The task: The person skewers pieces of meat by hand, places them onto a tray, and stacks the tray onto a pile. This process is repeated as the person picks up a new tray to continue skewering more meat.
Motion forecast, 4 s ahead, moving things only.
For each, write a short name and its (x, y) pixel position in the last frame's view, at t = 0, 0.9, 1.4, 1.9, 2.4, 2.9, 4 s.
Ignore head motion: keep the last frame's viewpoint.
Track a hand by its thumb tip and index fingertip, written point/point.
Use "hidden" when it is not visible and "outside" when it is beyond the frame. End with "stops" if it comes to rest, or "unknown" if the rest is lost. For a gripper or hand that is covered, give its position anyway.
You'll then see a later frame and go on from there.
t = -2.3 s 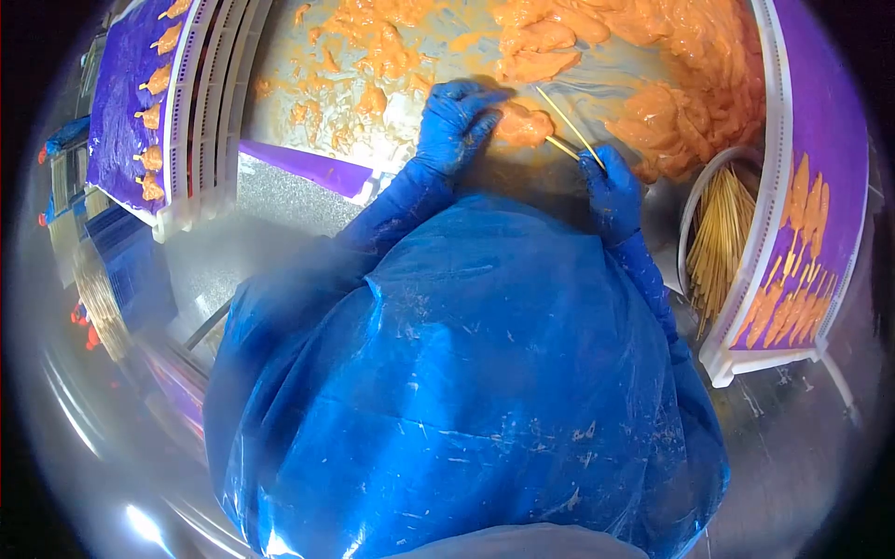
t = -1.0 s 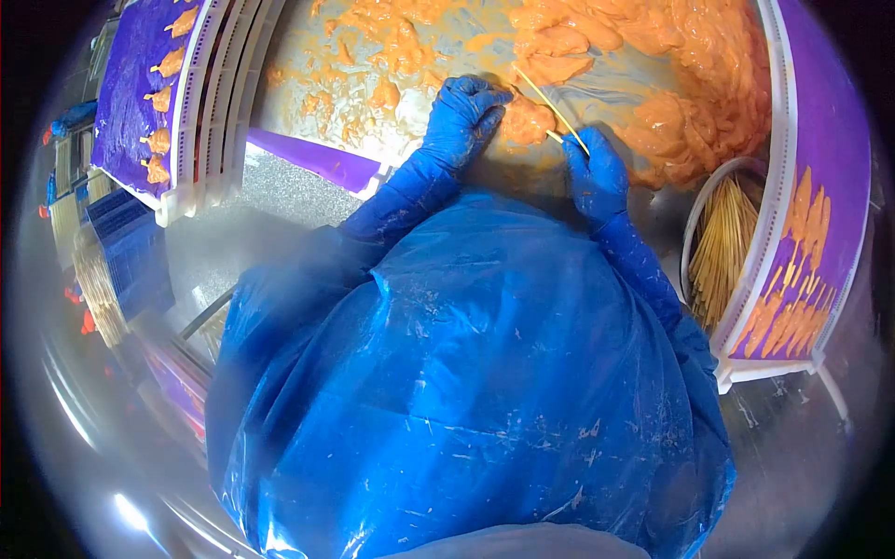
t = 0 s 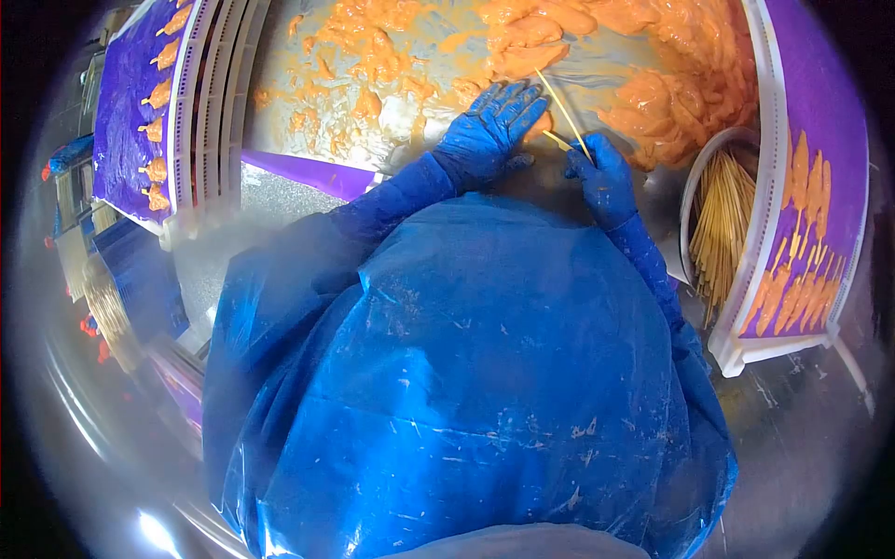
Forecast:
skewer with orange marinated meat: (536, 129) (518, 117) (519, 114) (542, 126) (349, 80) (309, 101) (305, 102)
bamboo skewer: (565, 116) (594, 106) (603, 103) (619, 104) (409, 33) (410, 38) (322, 89)
left hand: (531, 151)/(546, 102) (483, 112)/(489, 79) (475, 100)/(479, 84) (530, 127)/(557, 91) (323, 111)/(286, 67) (302, 139)/(278, 119) (270, 148)/(261, 133)
right hand: (570, 154)/(572, 153) (588, 153)/(583, 147) (588, 150)/(589, 151) (597, 155)/(596, 156) (417, 86)/(416, 87) (425, 86)/(415, 90) (359, 92)/(358, 80)

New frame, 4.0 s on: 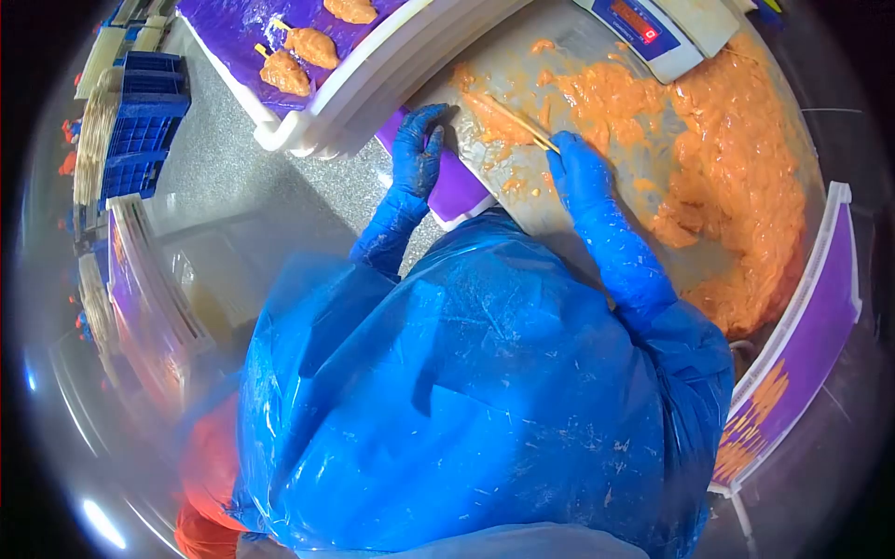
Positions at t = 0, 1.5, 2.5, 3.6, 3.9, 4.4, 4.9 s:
skewer with orange marinated meat: (503, 122) (516, 146) (557, 179) (234, 24) (250, 31) (264, 31) (259, 35)
bamboo skewer: (523, 123) (572, 140) (605, 128) (236, 5) (251, 13) (251, 7) (259, 33)
left hand: (440, 130)/(444, 110) (473, 140)/(487, 112) (546, 198)/(551, 165) (169, 89)/(173, 73) (187, 68)/(189, 58) (225, 33)/(230, 17) (242, 41)/(246, 31)
right hand: (552, 155)/(557, 145) (565, 182)/(560, 176) (607, 184)/(596, 182) (245, 31)/(251, 32) (264, 31)/(268, 32) (262, 33)/(272, 29) (279, 21)/(287, 17)

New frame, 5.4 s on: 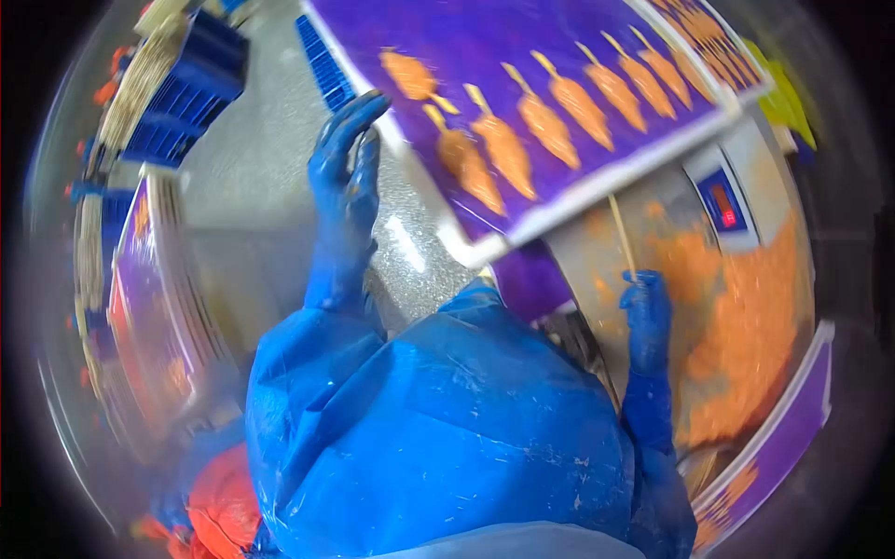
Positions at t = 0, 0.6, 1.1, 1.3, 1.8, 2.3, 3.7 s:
bamboo skewer: (622, 238) (672, 399) (675, 392) (676, 391) (692, 383) (675, 344) (682, 401)
orange marinated meat piece: hidden (700, 363) (686, 356) (684, 350) (672, 368) (665, 364) (672, 378)
left hand: (374, 129)/(383, 105) (687, 364)/(698, 364) (675, 365)/(688, 356) (691, 346)/(692, 344) (673, 361)/(687, 348) (665, 356)/(676, 350) (656, 390)/(689, 371)
right hand: (632, 283)/(626, 273) (660, 424)/(657, 423) (665, 418)/(664, 415) (664, 418)/(663, 414) (672, 402)/(672, 399) (661, 364)/(667, 363) (674, 426)/(674, 422)

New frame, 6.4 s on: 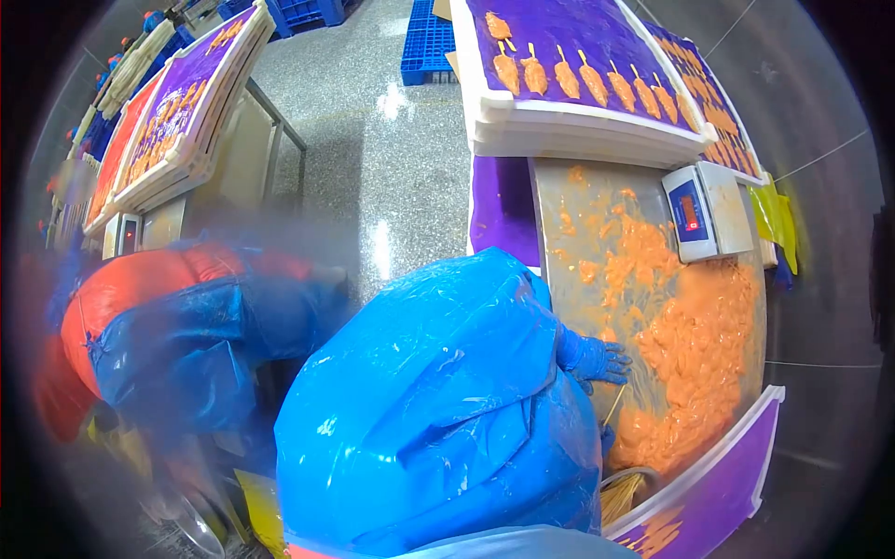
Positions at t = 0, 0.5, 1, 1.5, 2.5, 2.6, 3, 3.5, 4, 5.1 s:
bamboo skewer: (615, 404) (617, 398) (610, 405) (605, 404) (615, 401) (616, 401) (613, 393) (612, 388) (617, 386) (618, 380)
left hand: (585, 397)/(625, 383) (601, 397)/(641, 374) (616, 337)/(633, 331) (617, 369)/(629, 371) (614, 373)/(624, 376) (615, 372)/(625, 376) (612, 373)/(625, 376) (613, 363)/(626, 364) (610, 365)/(625, 366) (620, 352)/(633, 347)
right hand: (602, 412)/(599, 414) (605, 400)/(602, 402) (604, 431)/(602, 431) (598, 431)/(600, 430) (613, 427)/(613, 428) (615, 427)/(613, 427) (612, 419)/(612, 419) (614, 416)/(613, 416) (619, 410)/(618, 410) (618, 397)/(617, 396)

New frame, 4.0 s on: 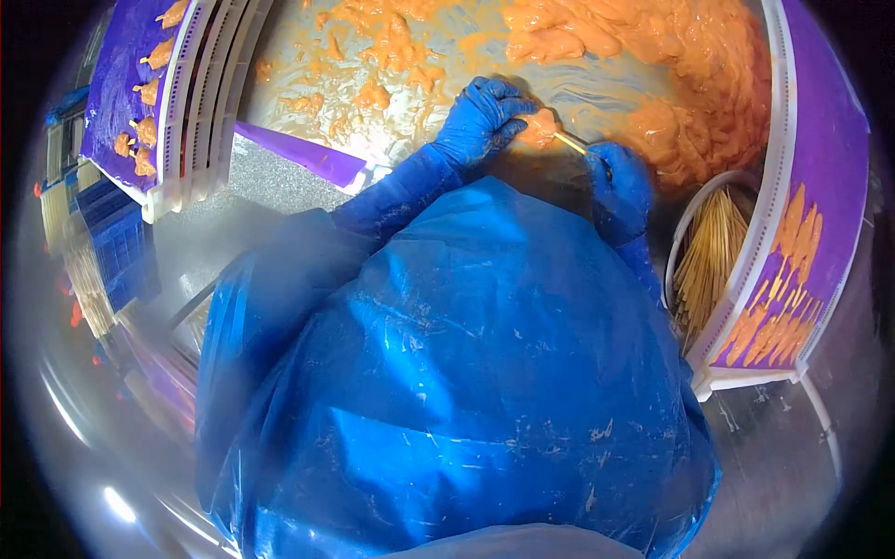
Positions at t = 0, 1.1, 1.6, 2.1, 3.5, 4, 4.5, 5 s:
bamboo skewer: (557, 134) (549, 128) (544, 127) (564, 143) (560, 146) (562, 138) (564, 137) (555, 164)
orange marinated meat piece: (537, 129) (528, 117) (526, 117) (547, 133) (525, 135) (543, 131) (550, 132) (468, 77)
left hand: (518, 126)/(535, 106) (503, 107)/(508, 83) (501, 107)/(507, 92) (543, 152)/(561, 100) (501, 93)/(517, 74) (551, 146)/(572, 103) (560, 150)/(584, 101) (558, 171)/(575, 128)
right hand: (592, 158)/(594, 157) (572, 147)/(573, 143) (567, 144)/(572, 142) (585, 166)/(590, 165) (586, 151)/(583, 158) (584, 156)/(585, 163) (585, 150)/(586, 156) (574, 168)/(570, 162)

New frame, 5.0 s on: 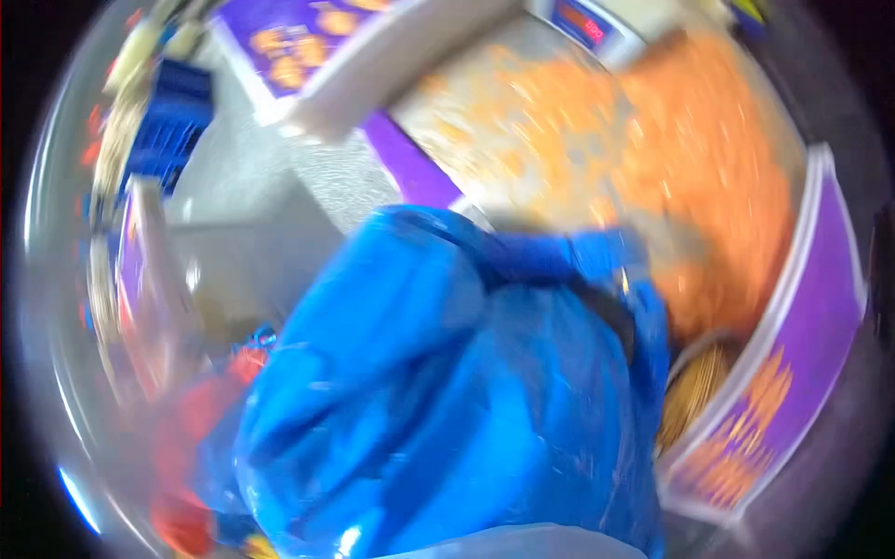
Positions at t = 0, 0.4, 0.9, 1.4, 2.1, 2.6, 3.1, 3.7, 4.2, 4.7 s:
bamboo skewer: (624, 279) (594, 180) (425, 75) (395, 66) outside outside outside hidden hidden hidden
orange marinated meat piece: (608, 197) (591, 139) (467, 57) (447, 41) outside (364, 3) (298, 15) stops
orange marinated meat strip: hidden hidden hidden hidden hidden hidden hidden (681, 317) (656, 258) (659, 251)
left hand: (619, 287)/(642, 261) (525, 140)/(539, 104) (441, 63)/(478, 56) (420, 43)/(446, 32) (242, 58)/(260, 41) (335, 20)/outside (335, 29)/(361, 10) (667, 313)/(686, 314) (638, 240)/(645, 238) (644, 238)/(653, 232)
right hand: (627, 290)/(624, 285) (608, 228)/(605, 222) (484, 135)/(483, 126) (470, 126)/(468, 121) (375, 2)/(377, 1) (381, 6)/(386, 5) (560, 199)/(558, 195) (680, 387)/(696, 390) (700, 397)/(709, 392) (694, 402)/(699, 408)

